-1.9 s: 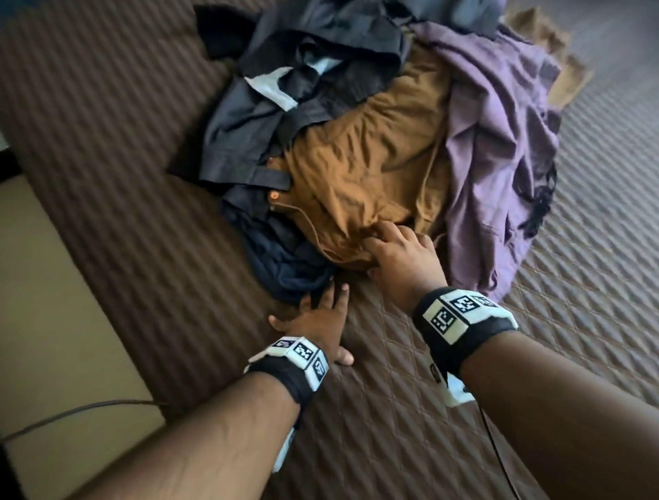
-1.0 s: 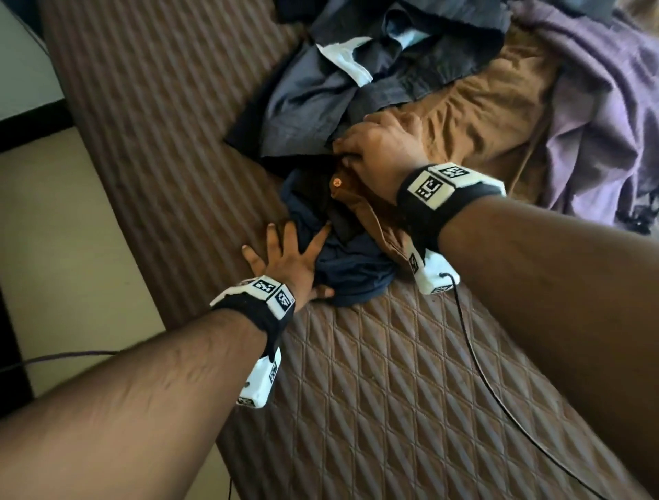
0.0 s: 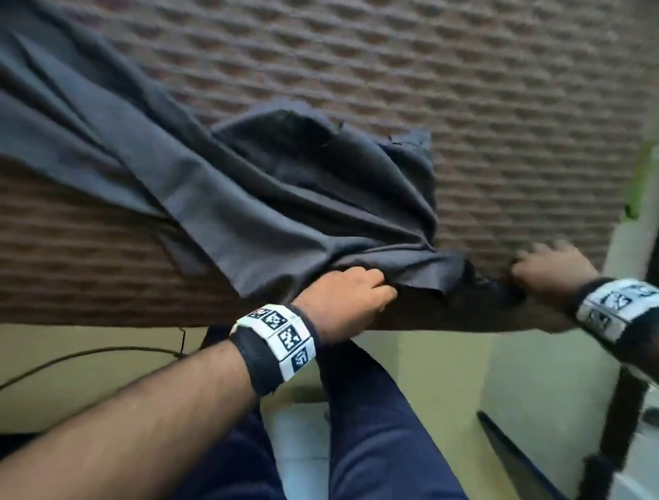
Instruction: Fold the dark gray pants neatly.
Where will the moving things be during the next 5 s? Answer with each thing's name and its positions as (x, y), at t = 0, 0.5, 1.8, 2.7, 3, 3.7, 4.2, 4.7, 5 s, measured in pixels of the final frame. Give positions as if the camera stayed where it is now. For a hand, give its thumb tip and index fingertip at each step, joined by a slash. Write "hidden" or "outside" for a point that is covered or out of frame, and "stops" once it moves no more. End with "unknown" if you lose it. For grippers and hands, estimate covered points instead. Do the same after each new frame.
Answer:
dark gray pants: (252, 196) (363, 212) hidden hidden hidden hidden hidden hidden hidden
left hand: (371, 303)/(382, 291) (443, 272)/(428, 268) unknown
right hand: (507, 285)/(505, 280) (471, 311)/(484, 284) unknown

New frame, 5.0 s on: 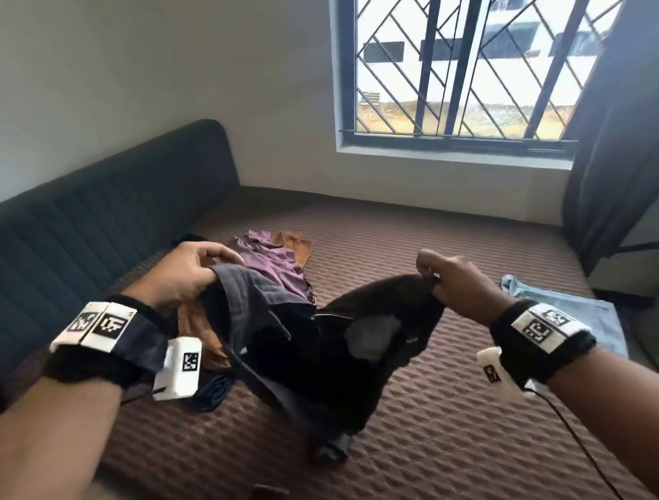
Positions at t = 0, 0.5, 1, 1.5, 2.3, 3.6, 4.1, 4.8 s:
dark gray pants: (319, 350) (345, 401) (341, 387) (358, 379) (353, 370) (237, 267) (252, 373) outside
left hand: (230, 279)/(242, 271) (313, 306)/(315, 293) (331, 284)/(333, 293) (347, 302)/(359, 284) (342, 281)/(324, 261) (53, 157)/outside (104, 320)/(78, 234) outside
right hand: (435, 285)/(428, 278) (370, 317)/(354, 303) (349, 303)/(345, 292) (358, 297)/(354, 284) (345, 267)/(344, 254) (336, 133)/(332, 101) (394, 257)/(383, 224) outside

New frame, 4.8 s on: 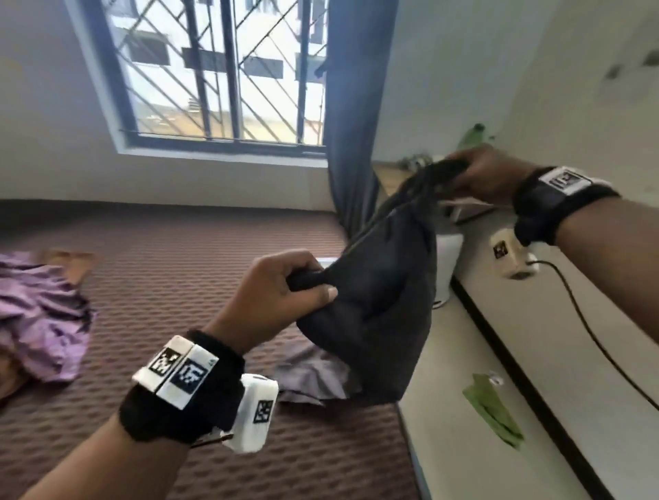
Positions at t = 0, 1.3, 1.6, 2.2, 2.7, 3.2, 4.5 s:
dark gray pants: (376, 299) (70, 417) (102, 398) (169, 403) (175, 415) (145, 396) (212, 423)
left hand: (334, 293)/(316, 293) outside (39, 415)/(52, 394) (171, 385)/(181, 381) (174, 396)/(182, 386) (145, 392)/(153, 380) (248, 444)/(252, 423)
right hand: (434, 197)/(428, 183) (55, 346)/(46, 345) (206, 384)/(200, 377) (295, 389)/(293, 388) (309, 394)/(308, 392) (320, 375)/(314, 374) (352, 425)/(365, 428)

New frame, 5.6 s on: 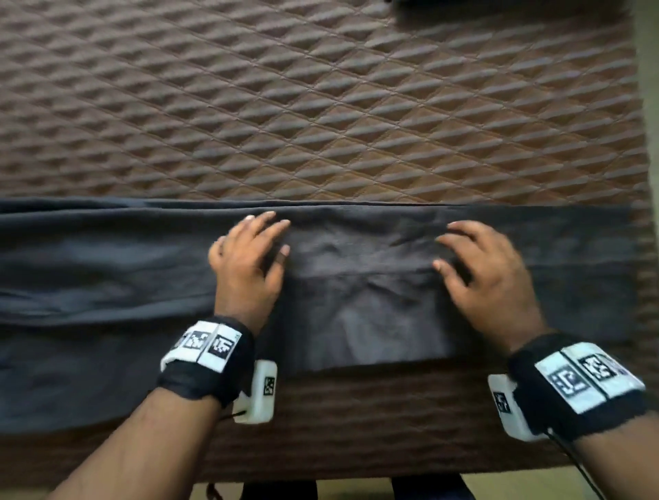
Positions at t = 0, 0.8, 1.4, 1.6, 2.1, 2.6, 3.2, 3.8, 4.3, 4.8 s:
dark gray pants: (299, 289) (206, 309) (245, 283) (280, 270) stops
left hand: (286, 249)/(285, 221) outside outside (124, 267)/(140, 250) (330, 303)/(313, 254) (429, 327)/(419, 277) (492, 316)/(488, 267) (374, 264)/(356, 217) (418, 254)/(408, 215) (528, 290)/(510, 242)
right hand: (440, 261)/(440, 239) (314, 235)/(324, 228) (319, 197)/(322, 184) (303, 235)/(311, 207) (445, 296)/(474, 248) (445, 331)/(458, 278) (525, 286)/(559, 237) (508, 279)/(547, 235) (504, 237)/(540, 192) (590, 241)/(623, 250)

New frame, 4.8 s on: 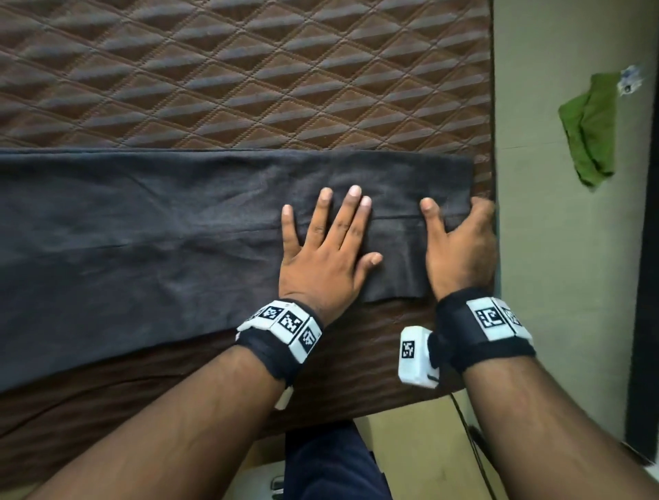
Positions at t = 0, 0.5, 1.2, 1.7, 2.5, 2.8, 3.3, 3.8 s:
dark gray pants: (191, 242) (131, 250) (69, 244) (69, 244) (69, 244) (69, 244) (153, 244) (190, 243)
left hand: (372, 252)/(358, 202) (115, 244)/(53, 196) (132, 315)/(105, 261) outside outside (104, 265)/(102, 214) (266, 273)/(240, 220) (285, 269)/(293, 242)
right hand: (429, 199)/(463, 206) (429, 198)/(465, 215) (154, 281)/(170, 229) (38, 312)/(74, 243) outside/(49, 205) (193, 225)/(238, 173) (423, 208)/(438, 208) (505, 157)/(512, 158)

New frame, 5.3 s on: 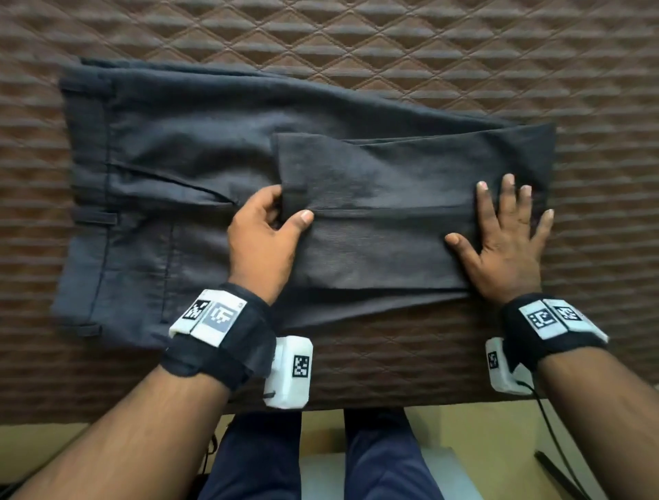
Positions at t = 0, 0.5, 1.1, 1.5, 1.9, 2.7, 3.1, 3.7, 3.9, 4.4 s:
dark gray pants: (309, 206) (295, 204) (295, 204) (295, 204) (295, 204) (295, 204) (306, 202) (202, 197) (183, 202) (183, 202)
left hand: (306, 212)/(294, 187) (354, 240)/(338, 202) (423, 269)/(428, 224) (373, 237)/(371, 182) (352, 208)/(317, 155) (341, 254)/(325, 206) (199, 253)/(206, 236) (124, 215)/(123, 207) (84, 221)/(67, 182) (180, 241)/(166, 188)
right hand: (449, 234)/(481, 185) (336, 264)/(336, 222) (425, 259)/(446, 211) (475, 239)/(511, 189) (518, 181)/(540, 136) (536, 201)/(544, 197) (477, 177)/(502, 198) (122, 262)/(127, 262) (229, 267)/(242, 249) (233, 263)/(276, 210)

